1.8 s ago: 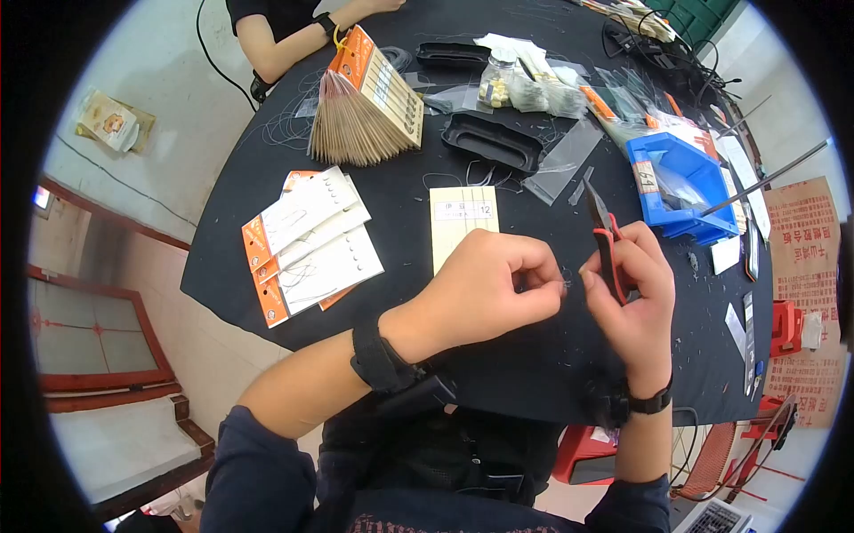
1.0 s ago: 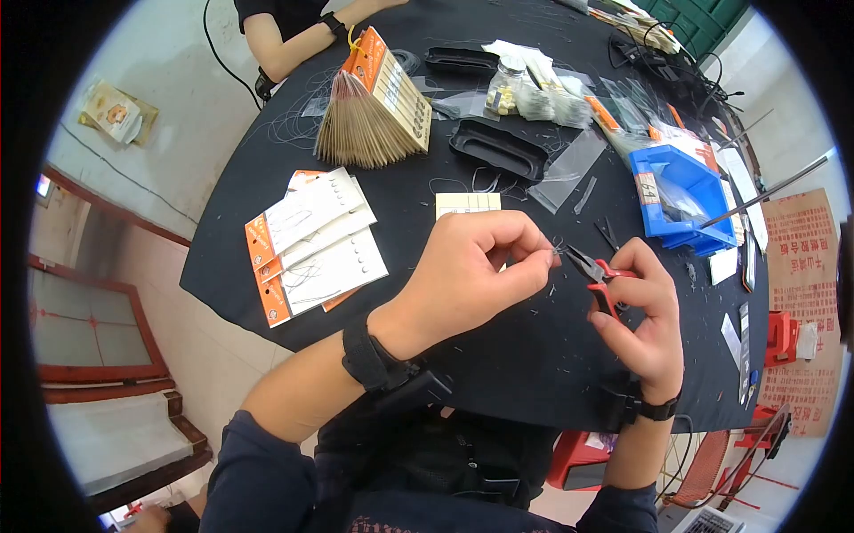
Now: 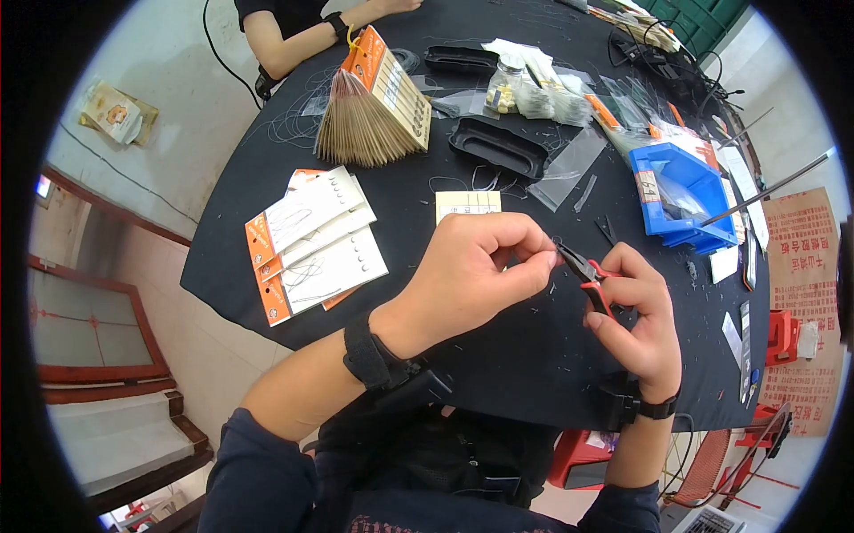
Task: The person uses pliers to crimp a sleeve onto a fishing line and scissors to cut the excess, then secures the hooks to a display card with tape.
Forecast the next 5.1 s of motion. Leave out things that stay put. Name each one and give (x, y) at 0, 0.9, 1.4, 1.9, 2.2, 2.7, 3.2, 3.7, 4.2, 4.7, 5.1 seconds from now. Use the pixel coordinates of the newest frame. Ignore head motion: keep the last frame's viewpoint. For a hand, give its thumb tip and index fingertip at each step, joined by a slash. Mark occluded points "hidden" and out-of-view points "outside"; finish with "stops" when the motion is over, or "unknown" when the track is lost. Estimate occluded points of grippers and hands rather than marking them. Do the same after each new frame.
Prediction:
red-handled pliers: (592, 278) (585, 289) (590, 291) (668, 238) (632, 240) (597, 269) (589, 271) (588, 272) (587, 272) (580, 284) (581, 290)
thin fishing line with hooks: (555, 250) (553, 252) (556, 258) (555, 242) (554, 241) (552, 233) (555, 241) (554, 243) stops
right hand: (597, 327)/(605, 310) (620, 305)/(639, 353) (628, 292)/(654, 342) (664, 283)/(656, 323) (606, 279)/(614, 287) (583, 311)/(598, 299) (579, 313)/(594, 301) (576, 315)/(591, 301) (577, 309)/(592, 300) (610, 313)/(619, 349) (615, 302)/(633, 347)

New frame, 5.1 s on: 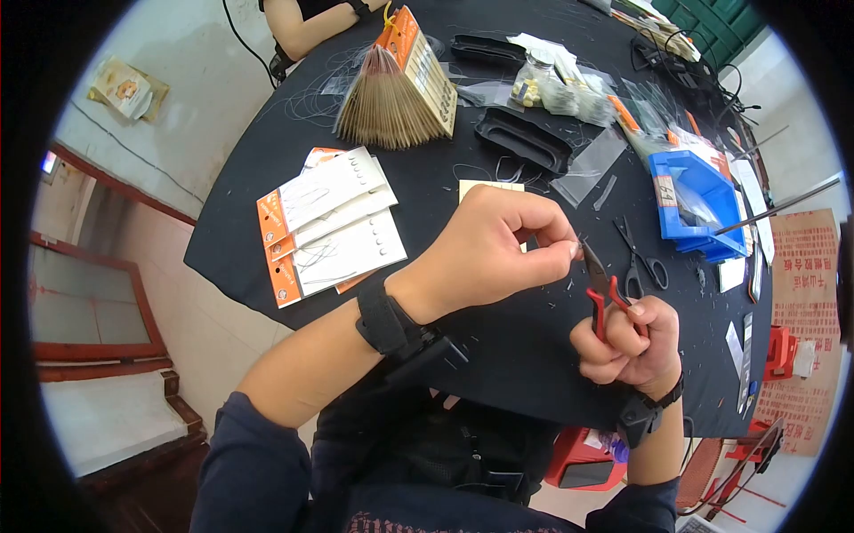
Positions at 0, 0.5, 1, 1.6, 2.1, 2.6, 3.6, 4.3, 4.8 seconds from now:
red-handled pliers: (602, 288) (608, 295) (614, 303) (667, 270) (654, 291) (655, 294) (630, 287) (651, 282) (657, 283)
thin fishing line with hooks: (580, 244) (584, 249) (584, 260) (602, 299) (600, 303) (599, 303) (585, 300) (595, 305) (599, 315)
left hand: (568, 253)/(564, 255) (567, 258)/(563, 261) (567, 269)/(570, 269) (592, 294)/(581, 305) (595, 300)/(580, 313) (589, 301)/(574, 315) (573, 306)/(564, 312) (590, 300)/(575, 312) (593, 323)/(588, 334)
right hand: (636, 302)/(648, 348) (640, 304)/(650, 352) (643, 310)/(648, 354) (612, 307)/(620, 265) (602, 316)/(611, 292) (603, 312)/(615, 290) (603, 308)/(623, 303) (596, 318)/(605, 296) (602, 326)/(611, 304)

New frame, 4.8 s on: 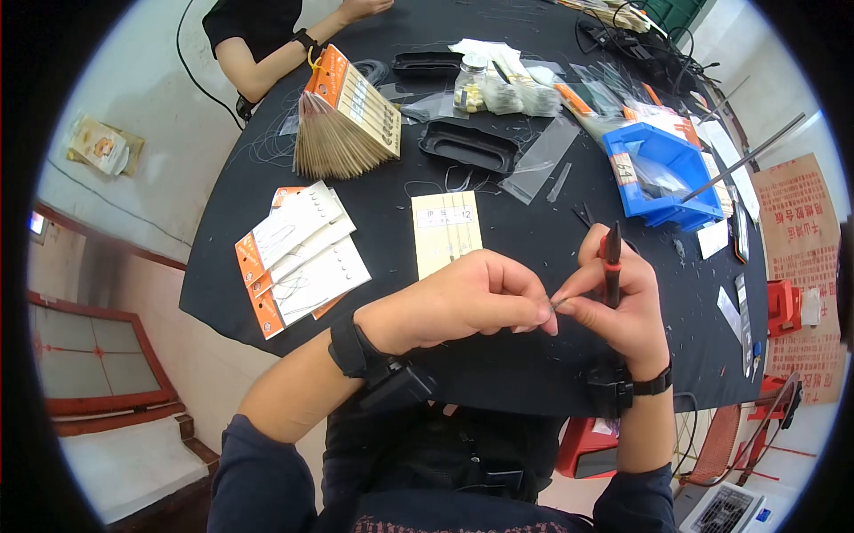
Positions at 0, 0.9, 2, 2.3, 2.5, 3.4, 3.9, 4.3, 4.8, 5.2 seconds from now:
red-handled pliers: (611, 264) (592, 231) (565, 271) (564, 272) (565, 274) (562, 273) stops
thin fishing line with hooks: (554, 305) (526, 248) (528, 252) (528, 254) (529, 254) (527, 253) stops
left hand: (547, 314)/(545, 326) (519, 257)/(520, 268) (521, 262)/(519, 271) (521, 265)/(522, 271) (522, 266)/(523, 274) (518, 266)/(519, 272) (517, 263)/(519, 271) (516, 253)/(519, 264) stops
right hand: (559, 316)/(565, 293) (582, 268)/(585, 278) (571, 314)/(584, 303) (570, 314)/(577, 303) (571, 316)/(573, 303) (577, 303)/(574, 311) (593, 284)/(612, 328) (586, 273)/(608, 321) (590, 273)/(613, 321) (596, 273)/(620, 321)

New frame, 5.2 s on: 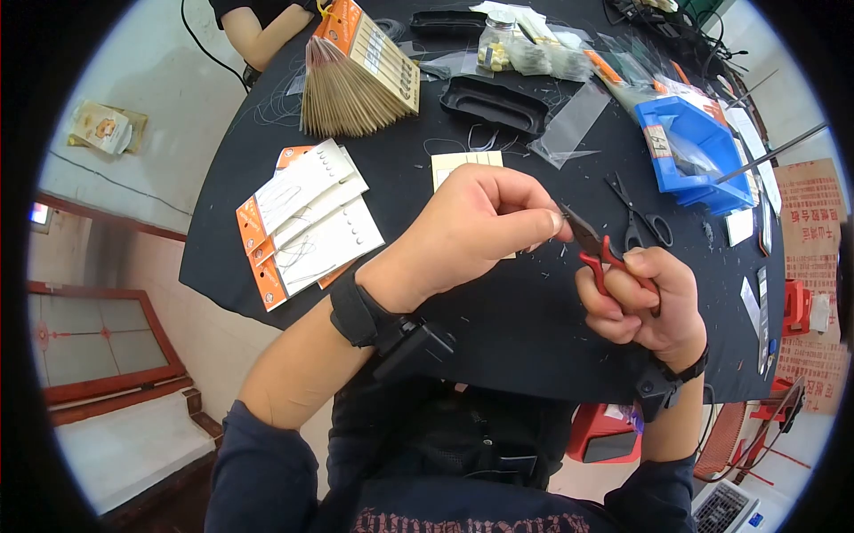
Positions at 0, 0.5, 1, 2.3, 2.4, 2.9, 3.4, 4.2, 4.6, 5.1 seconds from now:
red-handled pliers: (595, 249) (600, 251) (604, 227) (576, 225) stops
black scissors: (630, 208) (630, 208) (630, 208) (630, 208) (630, 208) (630, 208) (630, 208) (637, 216) (710, 236) (624, 161)
thin fishing line with hooks: (560, 215) (563, 217) (558, 205) (579, 262) (579, 266) (577, 271) (577, 274) (558, 203) (586, 182) (555, 144)
left hand: (556, 223)/(558, 234) (562, 226)/(561, 237) (550, 217)/(553, 230) (563, 272)/(566, 278) (563, 277)/(567, 284) (562, 280)/(564, 289) (560, 281)/(560, 290) (554, 213)/(554, 227) (572, 189)/(571, 204) (541, 152)/(549, 163)
right hand: (638, 248)/(658, 303) (634, 245)/(666, 298) (657, 230)/(669, 289) (600, 269)/(605, 243) (598, 272)/(600, 250) (600, 276)/(601, 264) (603, 280)/(611, 268) (648, 255)/(669, 242) (698, 284)/(686, 247) (629, 204)/(647, 181)

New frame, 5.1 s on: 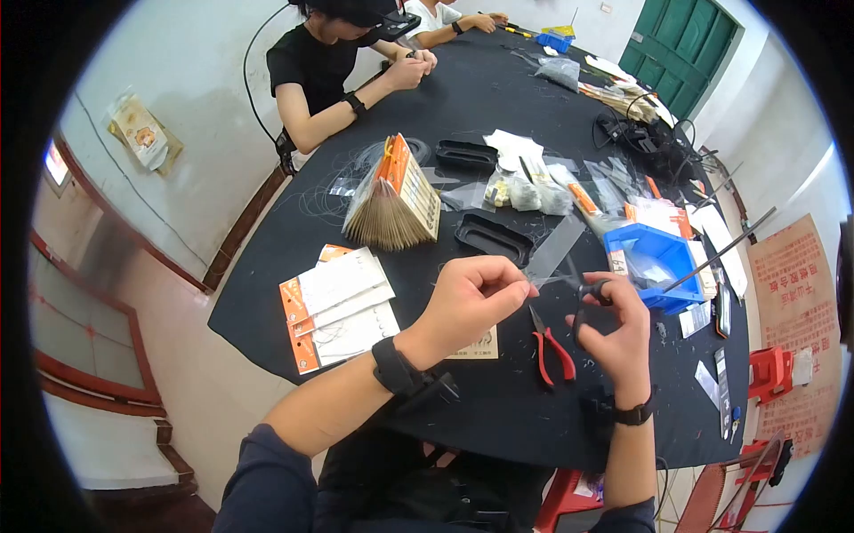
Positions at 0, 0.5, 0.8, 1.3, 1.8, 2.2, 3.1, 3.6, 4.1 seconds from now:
black scissors: (582, 289) (562, 319) (558, 319) (556, 323) (555, 324) (554, 323) (596, 303) (569, 323) (557, 330)
thin fishing line with hooks: (532, 284) (535, 295) (537, 297) (536, 298) (538, 302) (538, 302) (531, 294) (542, 310) (542, 313)
left hand: (522, 289)/(527, 295) (528, 300)/(530, 304) (529, 305)/(532, 309) (530, 309)/(529, 311) (532, 312)/(531, 314) (531, 312)/(530, 315) (525, 301)/(528, 305) (531, 318)/(531, 322) (534, 323)/(533, 327)
right hand: (583, 320)/(597, 303) (567, 349)/(581, 336) (568, 353)/(581, 336) (568, 357)/(580, 342) (567, 359)/(581, 345) (568, 357)/(583, 347) (578, 334)/(586, 329) (564, 354)/(586, 340) (563, 364)/(584, 348)

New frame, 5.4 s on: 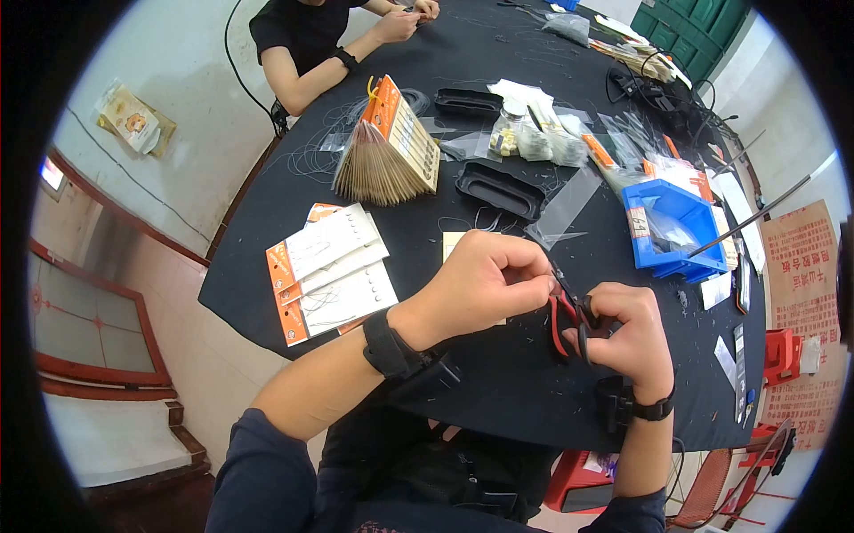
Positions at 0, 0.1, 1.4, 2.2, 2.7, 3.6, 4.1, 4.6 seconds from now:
black scissors: (568, 293) (568, 293) (615, 267) (610, 258) (607, 266) (609, 277) stops
thin fishing line with hooks: (554, 276) (554, 275) (552, 270) (546, 256) (549, 258) (570, 315) (573, 309) (607, 282)
right hand: (581, 336)/(600, 323) (581, 337)/(599, 323) (597, 293)/(622, 298) (608, 285)/(623, 290) (611, 295)/(618, 286) (574, 324)/(579, 298) (579, 316)/(587, 305) (643, 284)/(652, 278)

